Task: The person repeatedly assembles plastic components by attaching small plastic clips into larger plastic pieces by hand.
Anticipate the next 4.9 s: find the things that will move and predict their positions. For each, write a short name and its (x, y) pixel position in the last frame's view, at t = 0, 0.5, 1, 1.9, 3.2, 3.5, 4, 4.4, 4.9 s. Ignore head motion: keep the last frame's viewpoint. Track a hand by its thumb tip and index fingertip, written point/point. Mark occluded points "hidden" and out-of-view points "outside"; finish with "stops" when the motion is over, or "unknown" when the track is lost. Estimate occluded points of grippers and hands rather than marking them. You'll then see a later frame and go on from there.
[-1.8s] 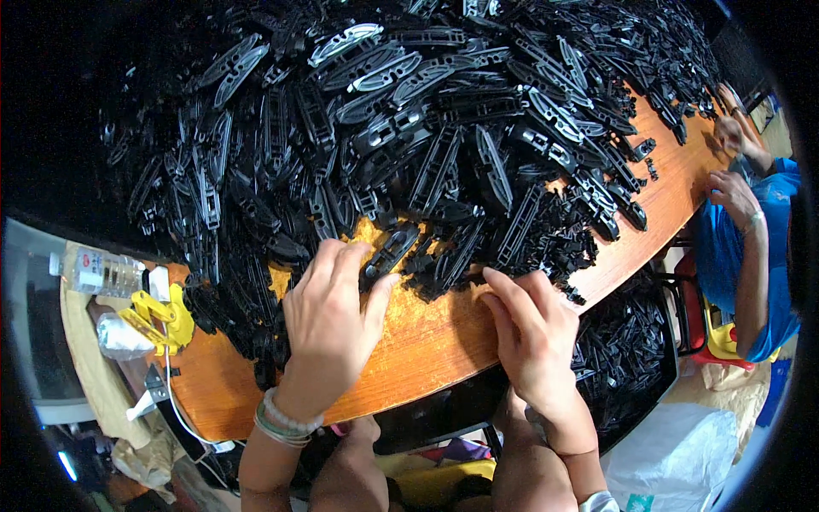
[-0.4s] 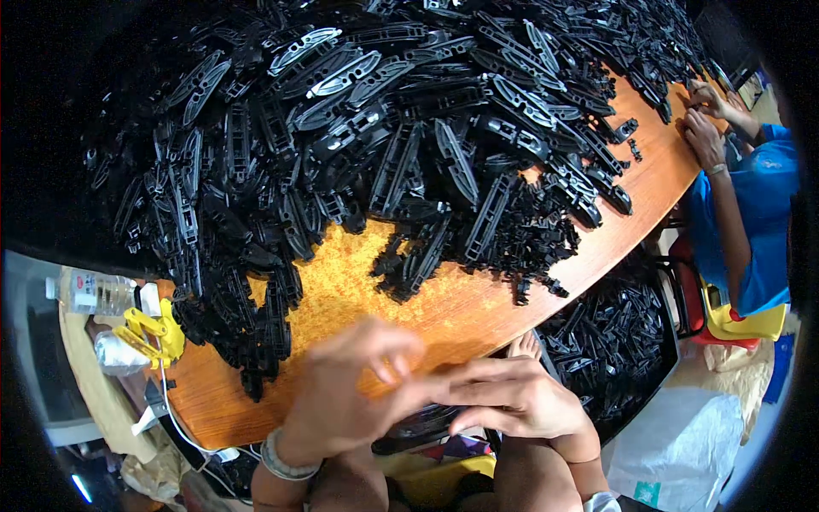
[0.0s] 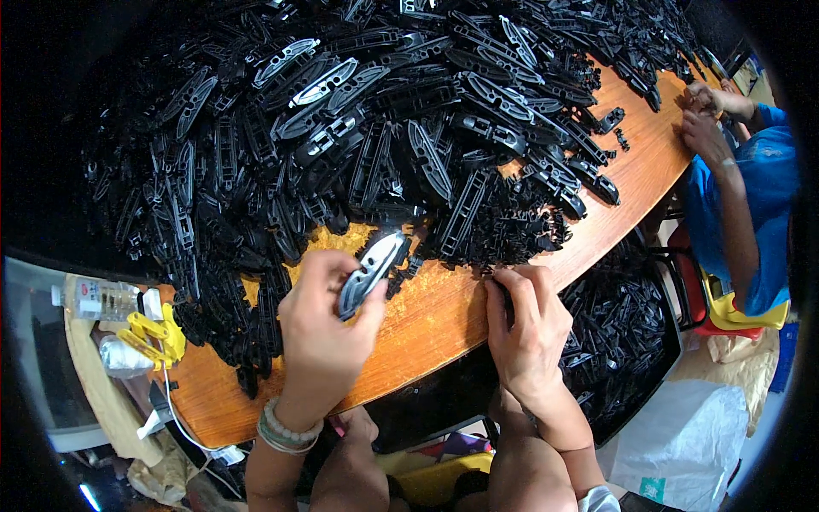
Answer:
black oblong plastic shell: (372, 273) (390, 337) (394, 348) hidden hidden hidden hidden hidden hidden
black oblong plastic shell: (463, 214) (463, 214) (463, 214) (437, 216) (441, 352) (430, 350) hidden hidden hidden
black oblong plastic shell: hidden hidden hidden hidden hidden hidden hidden (400, 284) (437, 359)
small black plastic clip: hidden (459, 334) (425, 334) hidden hidden hidden hidden hidden hidden
small black plastic clip: hidden hidden hidden (539, 247) (463, 347) (446, 340) hidden hidden hidden
small black plastic clip: hidden hidden hidden hidden hidden hidden (537, 248) (544, 252) (455, 354)
left hand: (377, 285)/(354, 269) (398, 351)/(391, 321) (410, 368)/(406, 337) (440, 236)/(418, 195) (439, 369)/(426, 336) (441, 361)/(416, 337) (399, 192)/(434, 160) (415, 301)/(410, 238) (460, 367)/(456, 338)
right hand: (492, 284)/(500, 270) (479, 324)/(472, 311) (434, 354)/(431, 330) (525, 285)/(534, 257) (485, 350)/(485, 334) (463, 359)/(467, 329) (546, 271)/(554, 248) (540, 267)/(556, 251) (475, 363)/(467, 346)

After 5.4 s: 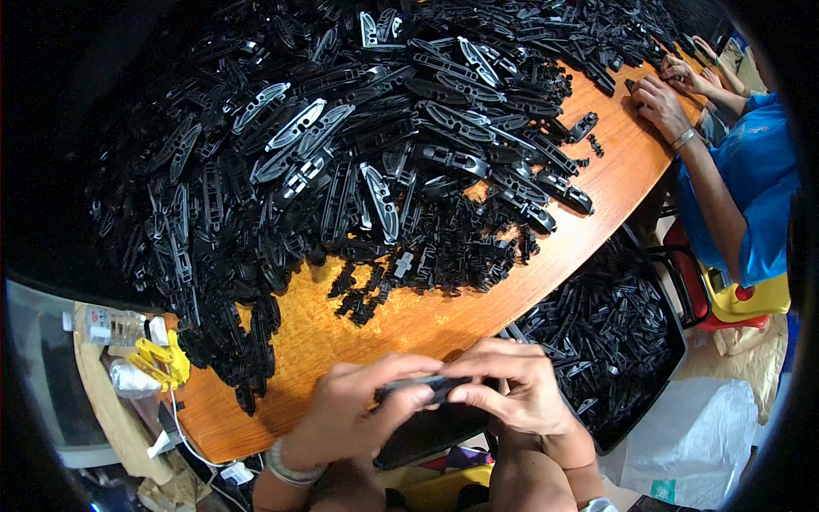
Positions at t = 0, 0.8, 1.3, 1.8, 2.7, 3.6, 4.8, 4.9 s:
black oblong plastic shell: hidden (400, 327) (423, 348) (411, 397) hidden hidden hidden hidden
black oblong plastic shell: hidden hidden hidden hidden (410, 326) (416, 350) hidden hidden
black oblong plastic shell: hidden hidden hidden hidden hidden hidden (318, 293) (340, 315)
small black plastic clip: hidden (512, 260) (443, 344) hidden hidden hidden hidden hidden
left hand: (428, 397)/(429, 371) (402, 348)/(388, 315) (434, 365)/(427, 335) (410, 305)/(398, 298) (405, 346)/(404, 314) (423, 360)/(421, 338) (329, 306)/(285, 260) (351, 330)/(337, 297)
right hand: (451, 394)/(443, 369) (522, 273)/(530, 257) (455, 348)/(462, 334) (451, 391)/(440, 378) (502, 284)/(499, 261) (447, 354)/(454, 335) (410, 274)/(398, 248) (406, 280)/(399, 255)

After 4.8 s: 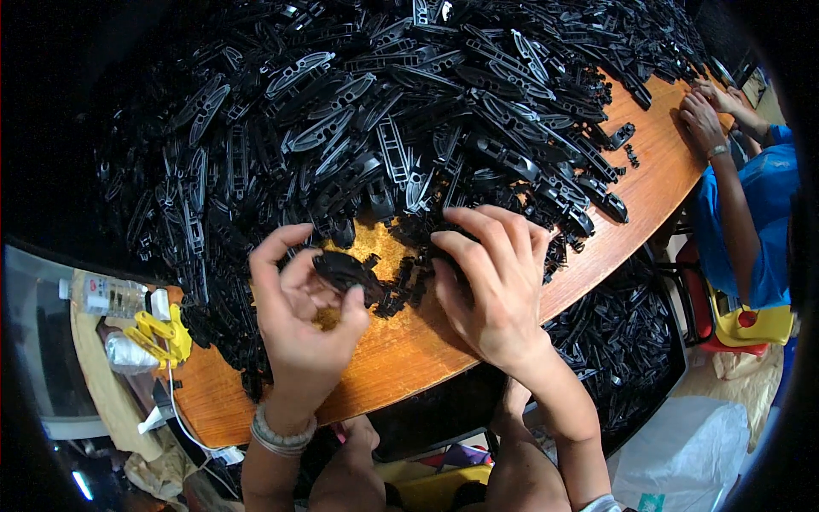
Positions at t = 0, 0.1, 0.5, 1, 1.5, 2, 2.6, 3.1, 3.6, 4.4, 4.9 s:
black oblong plastic shell: (348, 275) (369, 301) (376, 323) (411, 403) hidden hidden hidden hidden hidden hidden hidden
black oblong plastic shell: hidden hidden hidden hidden (324, 242) (385, 325) (396, 340) hidden hidden hidden hidden
black oblong plastic shell: hidden hidden hidden hidden hidden hidden hidden hidden (374, 286) (399, 360) (396, 371)
small black plastic clip: hidden (433, 252) (390, 317) hidden hidden hidden hidden hidden hidden hidden hidden
small black plastic clip: hidden hidden hidden hidden hidden (402, 322) (423, 331) hidden hidden hidden hidden
small black plastic clip: hidden hidden hidden hidden hidden hidden hidden hidden (442, 295) (416, 358) (419, 361)
left hand: (358, 290)/(315, 237) (380, 318)/(368, 281) (397, 337)/(391, 307) (375, 275)/(358, 245) (337, 239)/(316, 224) (402, 340)/(391, 313) (402, 351)/(392, 335) (343, 183)/(329, 156) (359, 317)/(360, 284) (429, 386)/(413, 328) (407, 383)/(402, 354)
right hand: (448, 264)/(443, 234) (445, 269)/(445, 242) (423, 327)/(406, 305) (444, 406)/(431, 382) (408, 292)/(411, 278) (422, 326)/(417, 306) (424, 347)/(417, 312) (425, 316)/(414, 292) (460, 292)/(447, 270) (432, 356)/(424, 337) (421, 378)/(420, 347)

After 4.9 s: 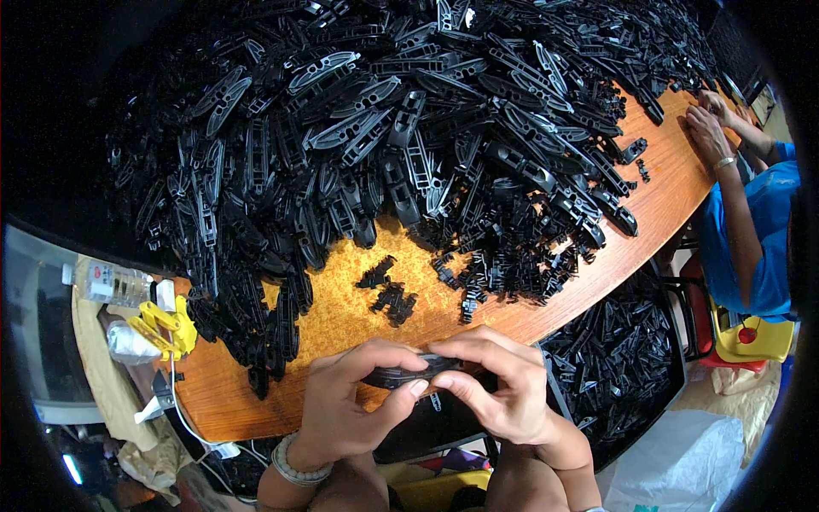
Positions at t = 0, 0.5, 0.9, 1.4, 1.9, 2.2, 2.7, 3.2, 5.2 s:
black oblong plastic shell: hidden hidden hidden (383, 315) (408, 359) (408, 351) (411, 389) hidden hidden
small black plastic clip: hidden hidden (399, 307) (437, 326) (430, 354) (423, 354) (417, 383) hidden hidden
left hand: (420, 383)/(416, 355) (333, 243)/(342, 217) (343, 246)/(349, 227) (368, 339)/(360, 315) (403, 369)/(392, 344) (405, 372)/(389, 342) (385, 377)/(375, 353) (346, 249)/(363, 221) (396, 280)/(379, 254)
right hand: (433, 380)/(434, 348) (418, 361)/(420, 346) (415, 337)/(408, 315) (454, 329)/(448, 307) (452, 350)/(454, 332) (453, 354)/(449, 340) (433, 396)/(434, 370) (389, 284)/(388, 273) (421, 288)/(423, 275)

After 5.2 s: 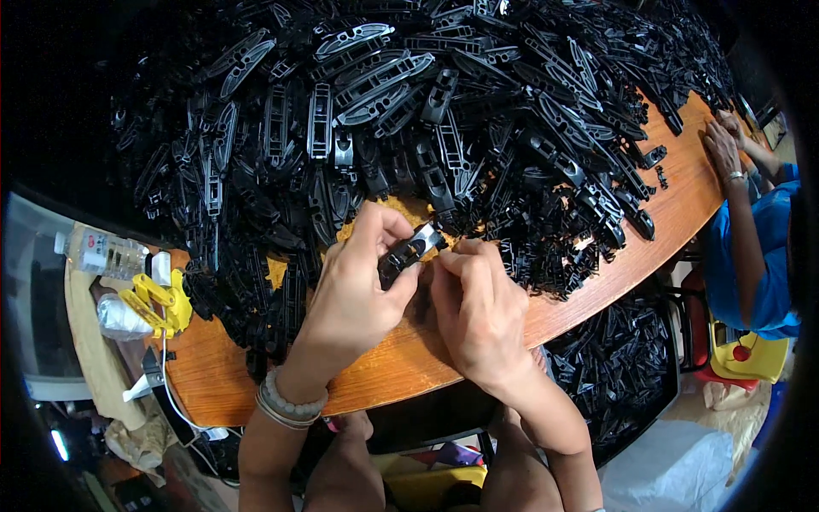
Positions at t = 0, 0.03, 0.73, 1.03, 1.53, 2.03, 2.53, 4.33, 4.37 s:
black oblong plastic shell: (409, 252) (408, 251) (437, 310) (442, 300) (413, 424) hidden hidden hidden hidden
black oblong plastic shell: hidden hidden hidden hidden hidden (308, 285) (335, 349) hidden hidden
small black plastic clip: hidden hidden (419, 250) (419, 250) (419, 250) (409, 257) (439, 290) hidden hidden
small black plastic clip: hidden hidden hidden hidden (383, 292) (383, 292) (383, 292) (365, 304) (369, 307)
left hand: (415, 258)/(400, 230) (413, 259)/(399, 231) (454, 324)/(454, 295) (449, 320)/(450, 285) (372, 391)/(377, 369) (313, 303)/(294, 293) (375, 382)/(336, 340) (327, 354)/(300, 340) (331, 357)/(301, 340)
right hand: (441, 268)/(446, 254) (443, 264)/(448, 250) (474, 312)/(482, 300) (477, 305)/(488, 297) (451, 418)/(440, 394) (438, 267)/(432, 249) (455, 300)/(453, 280) (380, 306)/(379, 294) (383, 306)/(378, 293)

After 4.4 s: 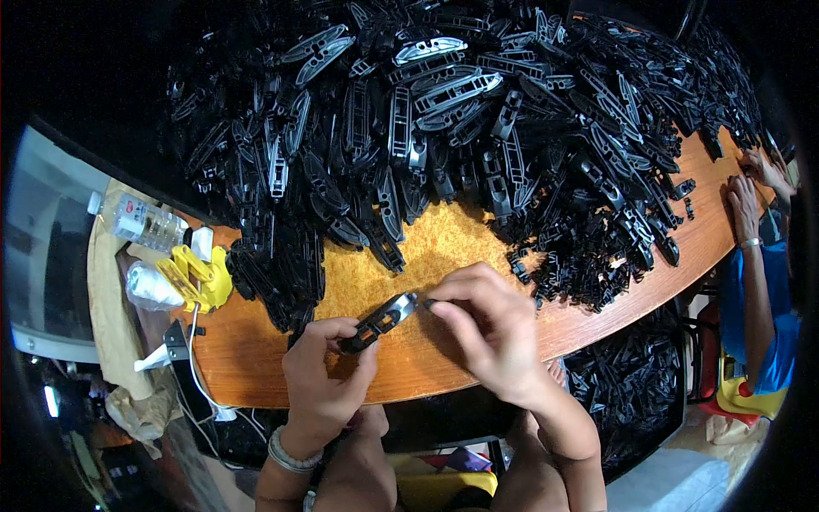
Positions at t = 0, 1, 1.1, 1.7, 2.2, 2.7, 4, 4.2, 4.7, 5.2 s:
black oblong plastic shell: (380, 321) (398, 293) (402, 303) (435, 340) (431, 382) hidden hidden hidden hidden hidden
black oblong plastic shell: hidden (302, 334) (302, 334) (302, 334) (302, 334) (364, 343) hidden hidden hidden hidden
black oblong plastic shell: hidden hidden hidden hidden hidden (362, 262) (370, 274) (391, 271) (449, 260) (472, 298)
small black plastic clip: (426, 303) (442, 331) (442, 331) (442, 331) (442, 331) (446, 324) hidden hidden hidden hidden
small black plastic clip: hidden hidden hidden (454, 335) (441, 376) hidden hidden hidden hidden hidden
left hand: (377, 349)/(350, 330) (391, 310)/(381, 286) (398, 323)/(387, 296) (433, 356)/(428, 330) (436, 403)/(434, 374) (357, 363)/(343, 350) (361, 291)/(368, 264) (417, 298)/(412, 265) (432, 258)/(446, 242) (471, 309)/(476, 279)
right hand: (438, 304)/(436, 292) (475, 319)/(468, 296) (500, 288)/(495, 281) (481, 331)/(474, 322) (457, 385)/(457, 354) (455, 338)/(458, 324) (515, 271)/(527, 263) (502, 271)/(503, 262) (510, 273)/(497, 243) (514, 303)/(517, 289)

